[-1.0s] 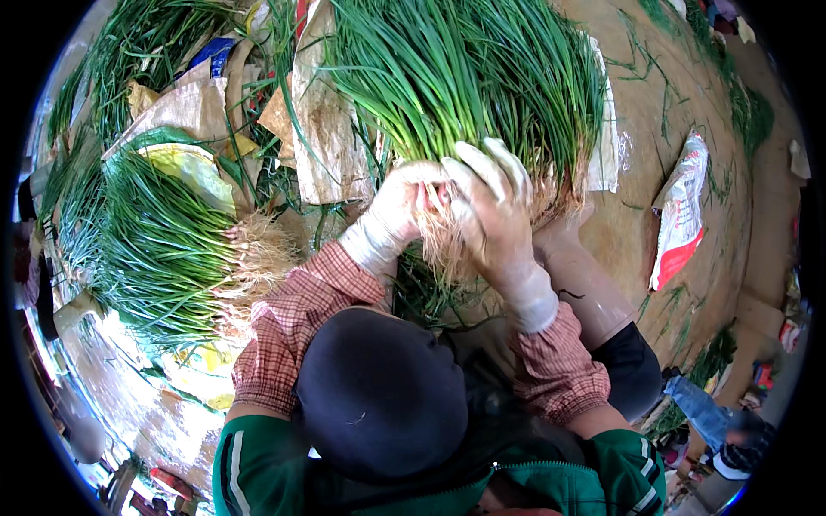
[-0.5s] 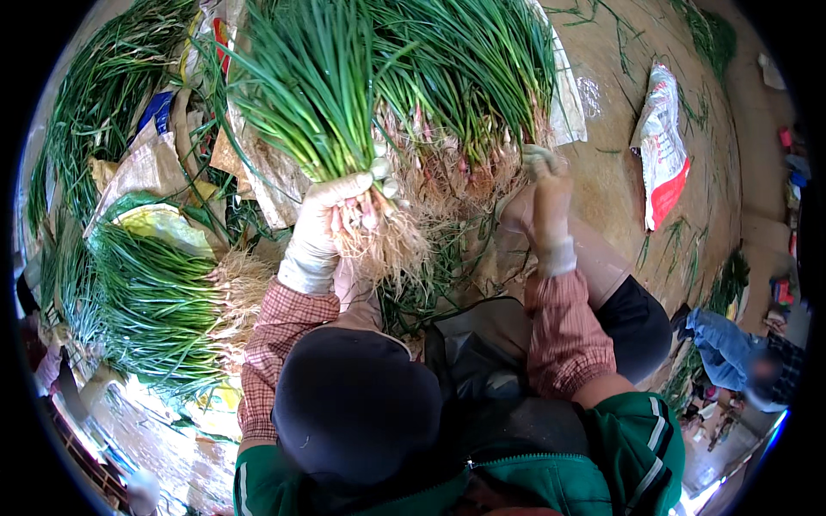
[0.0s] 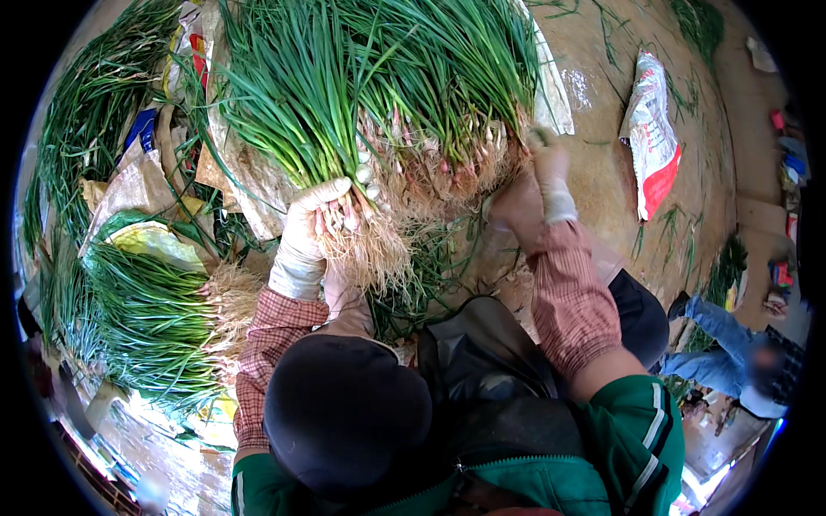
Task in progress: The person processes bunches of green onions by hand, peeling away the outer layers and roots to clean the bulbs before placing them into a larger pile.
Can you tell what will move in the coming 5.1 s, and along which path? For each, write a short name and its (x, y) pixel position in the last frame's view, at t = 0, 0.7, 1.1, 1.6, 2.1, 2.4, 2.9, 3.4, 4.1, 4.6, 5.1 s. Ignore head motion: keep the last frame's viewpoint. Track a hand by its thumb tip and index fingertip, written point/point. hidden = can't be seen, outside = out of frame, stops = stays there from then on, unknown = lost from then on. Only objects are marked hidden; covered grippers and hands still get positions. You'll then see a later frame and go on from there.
bunch of green onions: (316, 142) (306, 146) (309, 144) (303, 148) (304, 149) (299, 152) (302, 164) (291, 167) (302, 161) (278, 159) (290, 180)
thick green onion stalk: hidden (522, 83) (518, 102) (562, 56) (512, 81) (532, 72) (348, 121) (341, 124) (332, 123) (302, 144) (313, 152)
slender green onion stalk: hidden hidden hidden hidden hidden hidden hidden (412, 80) (455, 153) (453, 168) (455, 161)
left hand: (333, 182)/(357, 166) (330, 183)/(353, 178) (329, 185)/(355, 176) (324, 188)/(348, 166) (322, 193)/(350, 181) (312, 196)/(350, 164) (312, 203)/(339, 190) (302, 201)/(341, 173) (306, 195)/(349, 171) (274, 192)/(303, 176) (280, 213)/(323, 182)
right hand: (527, 137)/(531, 132) (525, 132)/(521, 125) (509, 157)/(517, 156) (547, 111)/(537, 107) (505, 134)/(506, 126) (528, 116)/(519, 118) (350, 200)/(372, 164) (434, 128)/(428, 115) (430, 240)/(433, 241) (479, 261)/(479, 247) (433, 218)/(431, 216)

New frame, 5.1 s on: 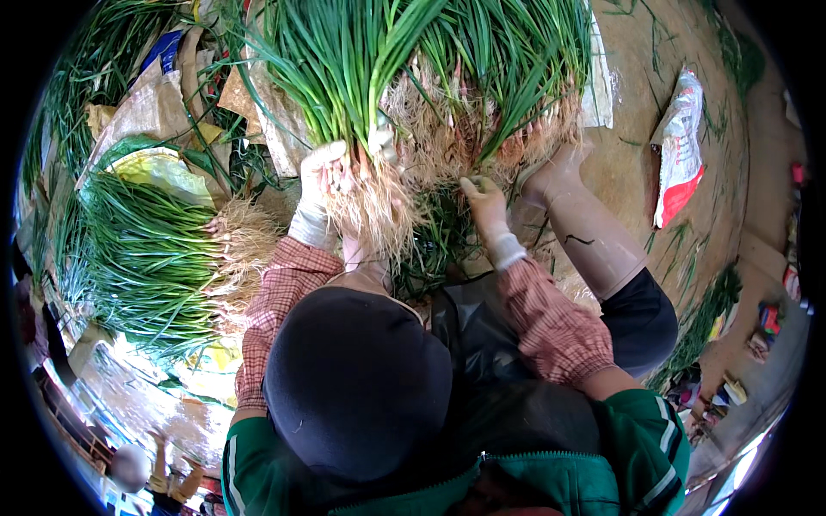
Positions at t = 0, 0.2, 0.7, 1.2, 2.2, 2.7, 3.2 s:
bunch of green onions: (346, 110) (333, 126) (366, 96) outside (140, 101) (173, 116) (104, 268)
slender green onion stalk: (503, 129) (520, 120) hidden hidden hidden hidden hidden
left hand: (330, 143)/(379, 119) (331, 167)/(383, 134) (360, 140)/(411, 129) outside (260, 137)/(277, 121) (302, 191)/(312, 173) (102, 286)/(104, 223)
right hand: (472, 181)/(470, 179) (476, 167)/(474, 166) (378, 239)/(392, 151) (557, 121)/(566, 25) (236, 114)/(173, 24) (182, 35)/(199, 24) (441, 72)/(456, 82)

